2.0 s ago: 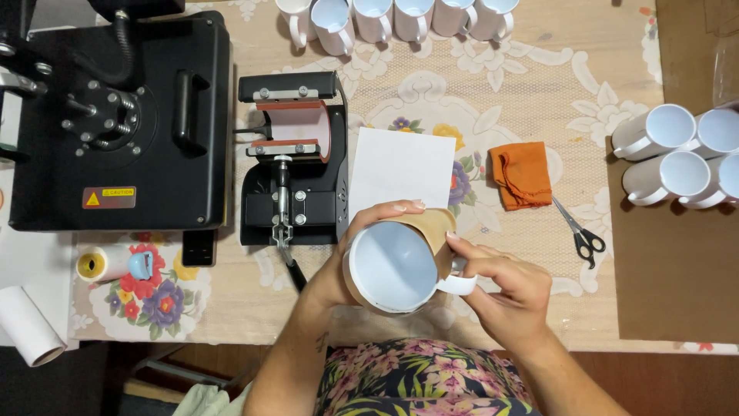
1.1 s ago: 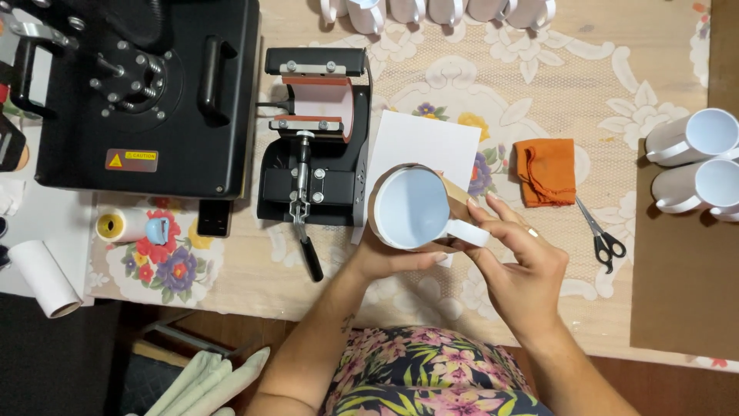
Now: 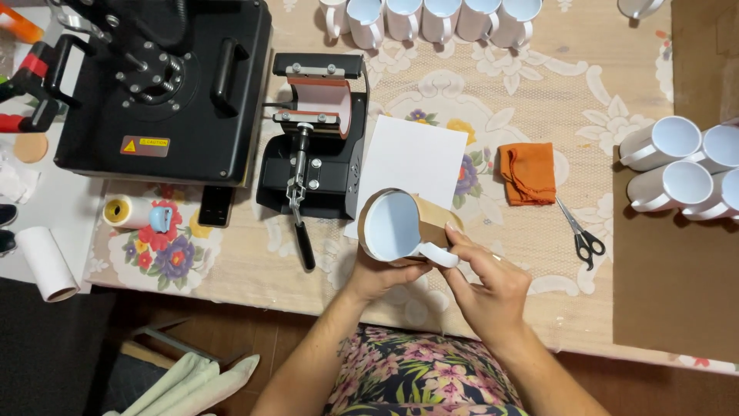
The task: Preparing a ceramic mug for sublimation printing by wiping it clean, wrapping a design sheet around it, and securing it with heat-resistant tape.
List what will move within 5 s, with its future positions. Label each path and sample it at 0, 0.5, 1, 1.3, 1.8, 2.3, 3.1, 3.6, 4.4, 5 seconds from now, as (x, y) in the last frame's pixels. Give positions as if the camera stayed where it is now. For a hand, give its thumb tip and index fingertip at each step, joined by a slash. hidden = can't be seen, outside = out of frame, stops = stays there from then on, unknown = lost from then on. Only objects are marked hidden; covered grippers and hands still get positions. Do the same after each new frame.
white ceramic mug: (398, 228) (403, 216) (430, 224) (432, 227) (437, 223) (435, 223) (412, 231) (376, 194) (343, 198) (338, 205)
brown wrapping sheet: (432, 220) (430, 213) (442, 212) (439, 210) (442, 206) (440, 210) (426, 218) (391, 219) (351, 225) (344, 231)
left hand: (435, 273)/(427, 253) (436, 252)/(428, 248) (397, 224)/(390, 187) (418, 227)/(420, 223) (415, 223)/(418, 217) (411, 227)/(418, 218) (489, 286)/(498, 274) (414, 258)/(424, 252) (335, 217)/(336, 214) (326, 214)/(328, 208)
right hand: (440, 257)/(446, 259) (429, 259)/(445, 244) (457, 239)/(456, 244) (446, 246)/(451, 248) (447, 242)/(453, 238) (452, 239)/(455, 240) (452, 244)/(451, 243) (410, 226)/(414, 217) (369, 234)/(378, 220) (364, 234)/(373, 222)

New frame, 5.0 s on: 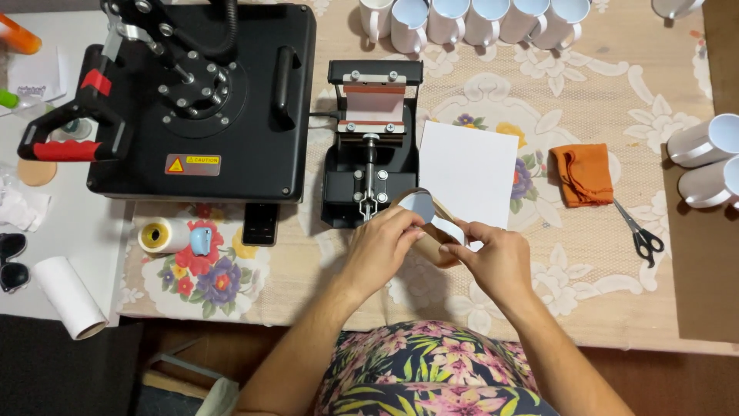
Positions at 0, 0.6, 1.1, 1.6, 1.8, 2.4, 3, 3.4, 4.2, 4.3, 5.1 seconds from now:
white ceramic mug: (424, 220) (423, 220) (423, 222) (435, 205) (426, 208) (419, 208) (419, 227) (417, 228) (426, 236) (425, 235) (421, 240)
brown wrapping sheet: (433, 246) (434, 244) (435, 248) (432, 228) (424, 229) (418, 228) (435, 212) (434, 213) (434, 219) (433, 220) (429, 226)
left hand: (421, 231)/(423, 225) (424, 240)/(422, 233) (426, 245)/(423, 236) (444, 260)/(397, 177) (454, 258)/(408, 185) (448, 258)/(411, 184) (385, 211)/(391, 196) (377, 210)/(389, 200) (405, 228)/(413, 220) (405, 233)/(413, 223) (402, 242)/(412, 228)
right hand: (448, 247)/(455, 235) (449, 249)/(457, 239) (448, 249)/(458, 241) (448, 240)/(465, 237) (443, 243)/(460, 237) (438, 244)/(455, 236) (454, 241)/(455, 255) (455, 246)/(455, 258) stops

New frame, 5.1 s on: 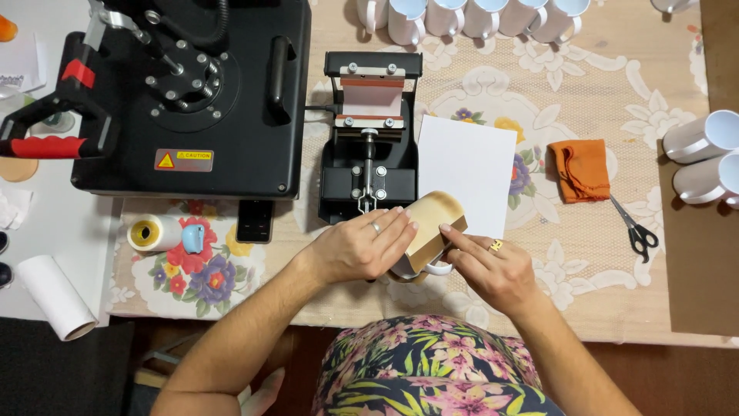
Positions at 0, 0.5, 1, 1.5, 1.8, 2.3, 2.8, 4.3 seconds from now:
white ceramic mug: (423, 238) (422, 224) (423, 223) (424, 222) (423, 222) (423, 220) (421, 221) (436, 114)
brown wrapping sheet: (431, 223) (437, 210) (439, 208) (440, 208) (439, 208) (438, 206) (430, 209) (435, 121)
left hand: (404, 240)/(414, 226) (388, 222)/(387, 217) (402, 240)/(400, 252) (406, 235)/(408, 253) (403, 239)/(405, 255) (403, 241)/(406, 258) (388, 227)/(385, 201) (342, 284)/(379, 266)
right hand: (451, 252)/(452, 258) (466, 240)/(462, 250) (463, 240)/(462, 249) (465, 239)/(462, 248) (465, 240)/(462, 249) (462, 238)/(460, 246) (453, 238)/(453, 243) (452, 113)/(457, 112)

